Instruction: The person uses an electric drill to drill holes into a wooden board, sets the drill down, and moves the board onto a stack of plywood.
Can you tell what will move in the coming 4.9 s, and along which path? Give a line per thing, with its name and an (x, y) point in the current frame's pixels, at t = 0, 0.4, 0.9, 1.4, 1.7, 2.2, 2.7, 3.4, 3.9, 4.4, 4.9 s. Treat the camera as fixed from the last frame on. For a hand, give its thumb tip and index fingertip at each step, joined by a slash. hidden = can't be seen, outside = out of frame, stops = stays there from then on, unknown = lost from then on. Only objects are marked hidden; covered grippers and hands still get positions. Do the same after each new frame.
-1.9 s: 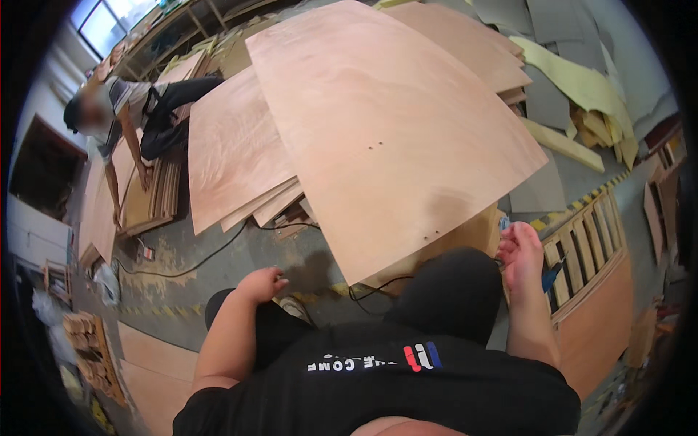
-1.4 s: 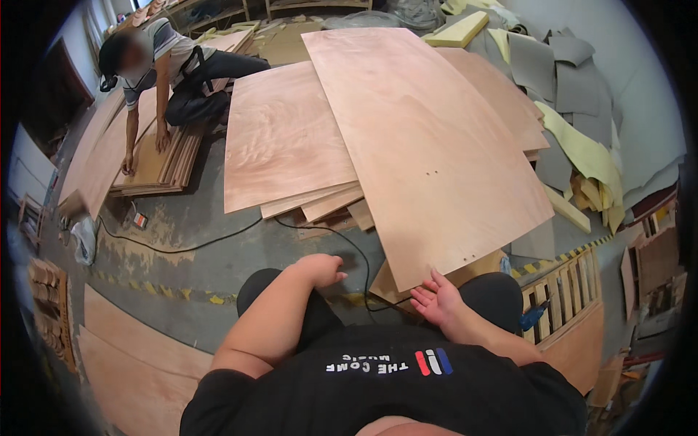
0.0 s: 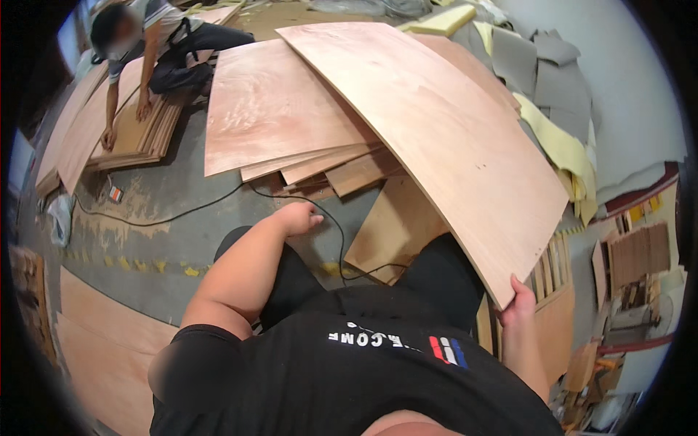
plywood sheet with drilled holes: (447, 136) (444, 201) (430, 187) (436, 184) (399, 185) (372, 207) (327, 219) (236, 276) (212, 297) (189, 347) (139, 391)
left hand: (321, 219)/(312, 213) (290, 184)/(296, 194) (306, 116)/(302, 130) (320, 97)/(323, 99) (289, 122)/(284, 119) (249, 274)/(250, 264) (205, 377)/(204, 364) outside outside outside (277, 432)/(273, 424)
right hand: (513, 275)/(505, 269) (543, 375)/(536, 368) (542, 375)/(531, 374) (548, 373)/(537, 377) (538, 390)/(521, 386) (547, 308)/(540, 299) (523, 226)/(515, 218) (393, 176)/(373, 154) (344, 190)/(324, 159) (248, 231)/(223, 201) (96, 307)/(88, 274)

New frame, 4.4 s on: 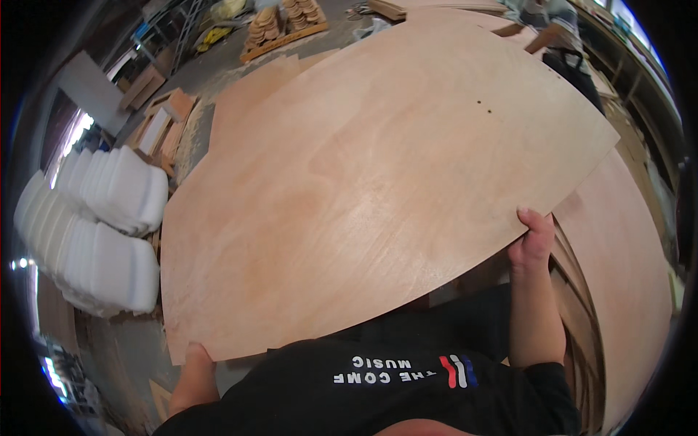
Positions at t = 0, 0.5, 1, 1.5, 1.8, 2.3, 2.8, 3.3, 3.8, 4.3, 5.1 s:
plywood sheet with drilled holes: (354, 185) (275, 141) (267, 164) (259, 173) (269, 161) (291, 151) (289, 149) (303, 141) (300, 144) (293, 122) (293, 122)
left hand: (216, 330)/(220, 329) (272, 278)/(281, 275) (259, 284)/(258, 287) (254, 279)/(265, 282) (281, 277)/(293, 268) (344, 234)/(359, 234) (229, 239)/(225, 251) (236, 244)/(239, 257) (242, 266)/(247, 278) (230, 238)/(226, 242) (327, 184)/(327, 192)
right hand: (522, 212)/(527, 181) (357, 85)/(379, 71) (537, 278)/(538, 275) (499, 279)/(498, 276) (439, 238)/(439, 242) (366, 209)/(375, 222) (391, 189)/(400, 204) (413, 192)/(423, 208) (420, 196)/(430, 211) (382, 153)/(384, 164) (534, 346)/(538, 343)

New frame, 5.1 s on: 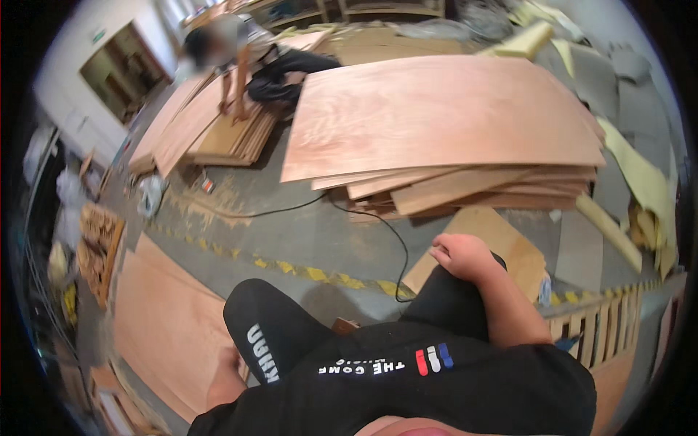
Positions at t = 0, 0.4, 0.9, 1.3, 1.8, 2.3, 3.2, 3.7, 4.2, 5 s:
plywood sheet with swirled grain: (442, 112) (442, 112) (442, 112) (442, 112) (284, 122) (309, 109) stops
left hand: (227, 335)/(233, 339) (277, 197)/(278, 198) (315, 213)/(309, 211) (312, 192)/(307, 189) (303, 178)/(306, 182) (342, 218)/(341, 212) (332, 213)/(329, 206) (333, 214)/(329, 207) (333, 214)/(329, 206) (287, 183)/(287, 188)
right hand: (436, 254)/(439, 247) (470, 271)/(469, 260) (465, 250)/(464, 247) (505, 270)/(501, 262) (520, 307)/(521, 308) (388, 292)/(377, 271) (398, 305)/(395, 282) stops

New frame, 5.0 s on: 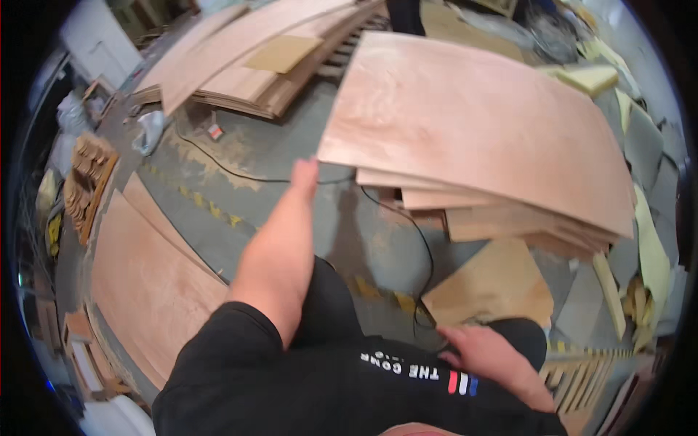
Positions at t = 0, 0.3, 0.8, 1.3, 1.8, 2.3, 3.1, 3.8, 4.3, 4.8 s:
plywood sheet with swirled grain: (480, 125) (549, 155) (582, 171) (548, 144) stops
left hand: (336, 157)/(333, 161) (351, 153)/(337, 161) (376, 192)/(357, 192) (394, 237)/(392, 219) (384, 237)/(375, 228) (390, 238)/(374, 237) (388, 241)/(372, 242) stops
right hand: (451, 360)/(452, 332) (453, 364)/(457, 337) (442, 364)/(446, 337) (443, 351)/(447, 328) (443, 346)/(445, 322) (446, 347)/(450, 323) stops

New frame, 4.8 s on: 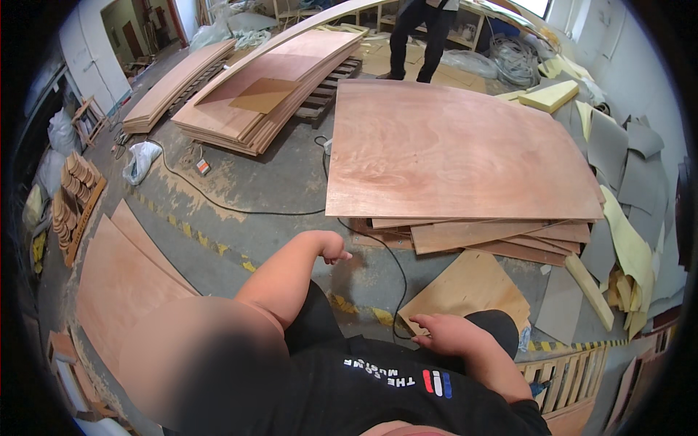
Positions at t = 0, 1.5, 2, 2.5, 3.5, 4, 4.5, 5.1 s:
left hand: (350, 258)/(334, 261) (349, 260)/(333, 262) (306, 227)/(310, 247) (262, 178)/(270, 181) (262, 181)/(270, 186) (294, 185)/(294, 189) (319, 225)/(315, 228) (321, 230)/(316, 232)

